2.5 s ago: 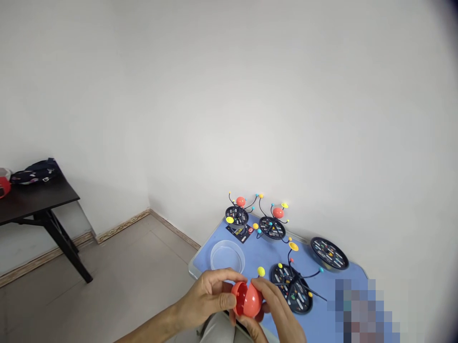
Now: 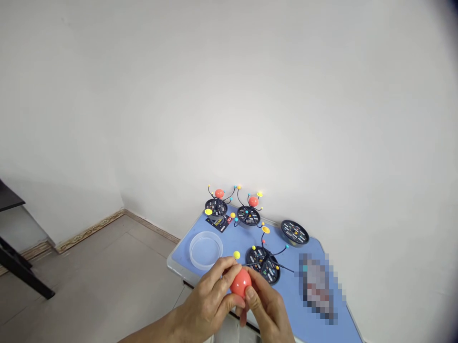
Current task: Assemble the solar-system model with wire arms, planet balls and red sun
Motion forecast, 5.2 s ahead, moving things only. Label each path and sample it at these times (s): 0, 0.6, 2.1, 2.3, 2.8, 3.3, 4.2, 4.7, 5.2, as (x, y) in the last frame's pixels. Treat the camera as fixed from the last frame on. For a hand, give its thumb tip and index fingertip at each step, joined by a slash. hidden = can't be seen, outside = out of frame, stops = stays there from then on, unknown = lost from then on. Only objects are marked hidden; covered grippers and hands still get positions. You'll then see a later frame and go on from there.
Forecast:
red sun ball: (241, 283) (243, 280) (264, 264) (258, 266) (259, 267) (259, 273) (280, 249) stops
left hand: (239, 294)/(248, 266) (242, 281)/(247, 262) (268, 251)/(266, 250) (264, 252)/(264, 252) (260, 252)/(260, 256) (263, 263)/(260, 272) (225, 257)/(231, 264) (228, 236)/(231, 240) (233, 231)/(235, 235)
right hand: (248, 285)/(236, 270) (247, 295)/(248, 262) (261, 271)/(257, 248) (256, 271)/(252, 248) (256, 273)/(255, 251) (259, 282)/(257, 257) (282, 245)/(277, 245) stops

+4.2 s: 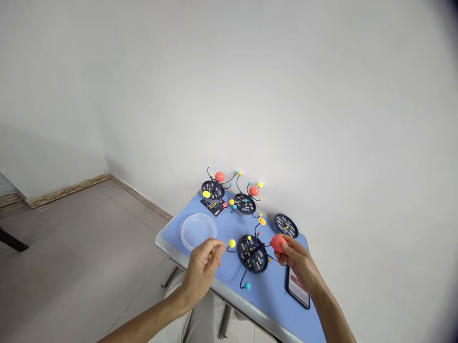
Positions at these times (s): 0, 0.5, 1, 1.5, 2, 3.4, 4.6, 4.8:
left hand: (224, 246)/(228, 253) (227, 223)/(229, 228) (233, 219)/(234, 223) (235, 224)/(236, 229) (236, 247)/(238, 255) (250, 258)/(257, 258) (253, 261)/(265, 250) (254, 260)/(267, 251)
right hand: (283, 241)/(275, 239) (276, 239)/(271, 238) (280, 240)/(274, 238) (283, 241)/(274, 238) (277, 241)/(271, 235) (271, 242)/(266, 233) stops

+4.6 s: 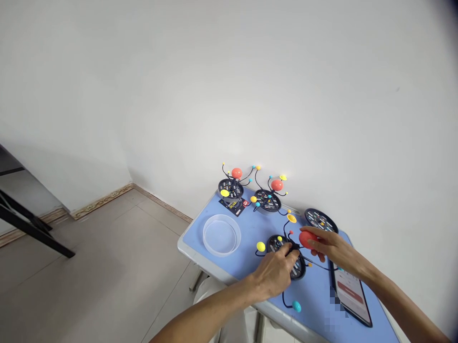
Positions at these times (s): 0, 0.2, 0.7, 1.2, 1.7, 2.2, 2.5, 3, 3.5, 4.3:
left hand: (287, 265)/(300, 252) (287, 264)/(303, 253) (286, 262)/(303, 252) (287, 262)/(304, 253) (286, 262)/(305, 251) (286, 263)/(306, 251) (285, 262)/(306, 251) (284, 261)/(310, 251) (279, 261)/(299, 254) (230, 278)/(235, 267)

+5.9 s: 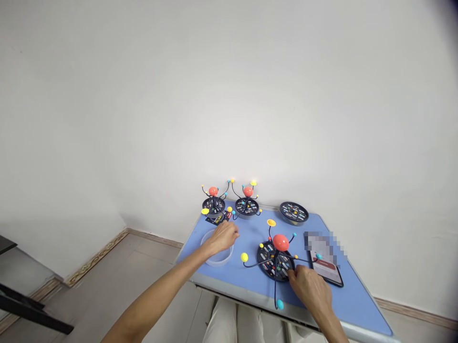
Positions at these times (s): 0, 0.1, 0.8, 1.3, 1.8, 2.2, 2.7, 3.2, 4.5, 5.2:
red sun ball: (281, 242) (281, 242) (285, 246) (286, 247) (288, 245) (259, 239) (224, 233) stops
black model base with wire arms and planets: (276, 260) (276, 260) (280, 265) (280, 266) (282, 265) (257, 259) (224, 252) stops
left hand: (237, 234)/(238, 237) (228, 233)/(230, 235) (242, 236)/(243, 239) (268, 254)/(265, 247) (266, 254)/(262, 252) (234, 248)/(235, 253) (209, 247)/(205, 250) (214, 248)/(212, 244) (210, 251)/(208, 254) (217, 246)/(209, 256)
right hand: (295, 270)/(295, 279) (296, 270)/(295, 280) (301, 274)/(300, 284) (302, 275)/(301, 285) (304, 273)/(303, 285) (280, 263)/(280, 273) (244, 252)/(245, 258) (245, 251)/(246, 257) (245, 252)/(245, 258) (244, 253)/(242, 257)

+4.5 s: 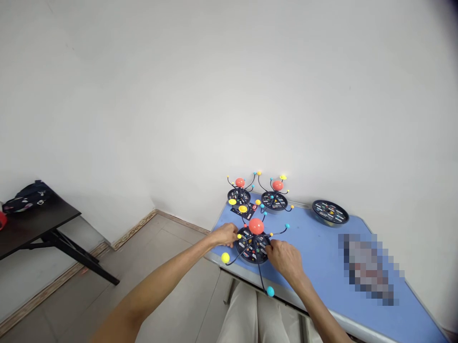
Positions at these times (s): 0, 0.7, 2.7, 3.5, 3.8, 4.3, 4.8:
round kit box with black printed lid: (330, 212) (330, 212) (330, 212) (329, 212) (326, 212) (313, 228) (311, 258)
left hand: (236, 240)/(234, 243) (243, 236)/(235, 244) (242, 234)/(240, 229) (241, 237)/(241, 237) (243, 237)/(242, 237) (243, 239)/(241, 238) (245, 241)/(241, 241)
right hand: (273, 245)/(272, 251) (272, 247)/(269, 251) (280, 246)/(272, 244) (339, 217)/(344, 220) (332, 218)/(336, 217) (322, 228)/(325, 225) (320, 257)/(324, 255)

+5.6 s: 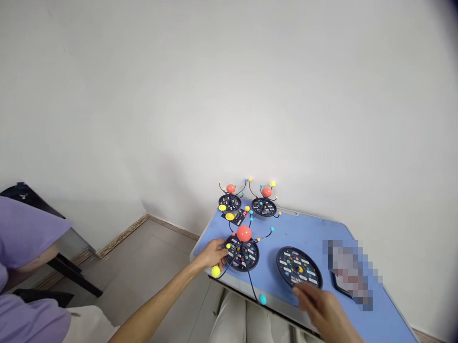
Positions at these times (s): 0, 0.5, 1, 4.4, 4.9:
red sun ball: (244, 233) (245, 241) (241, 240) (299, 199) (297, 199)
black model base with wire arms and planets: (243, 252) (243, 263) (240, 261) (295, 215) (293, 216)
left hand: (228, 252)/(228, 252) (233, 260)/(229, 258) (229, 262)/(229, 260) (288, 220)/(287, 221) (290, 221)/(287, 222)
right hand: (293, 285)/(299, 304) (259, 280)/(263, 269) (253, 270)/(257, 264) (302, 216)/(300, 215) (323, 218)/(323, 218)

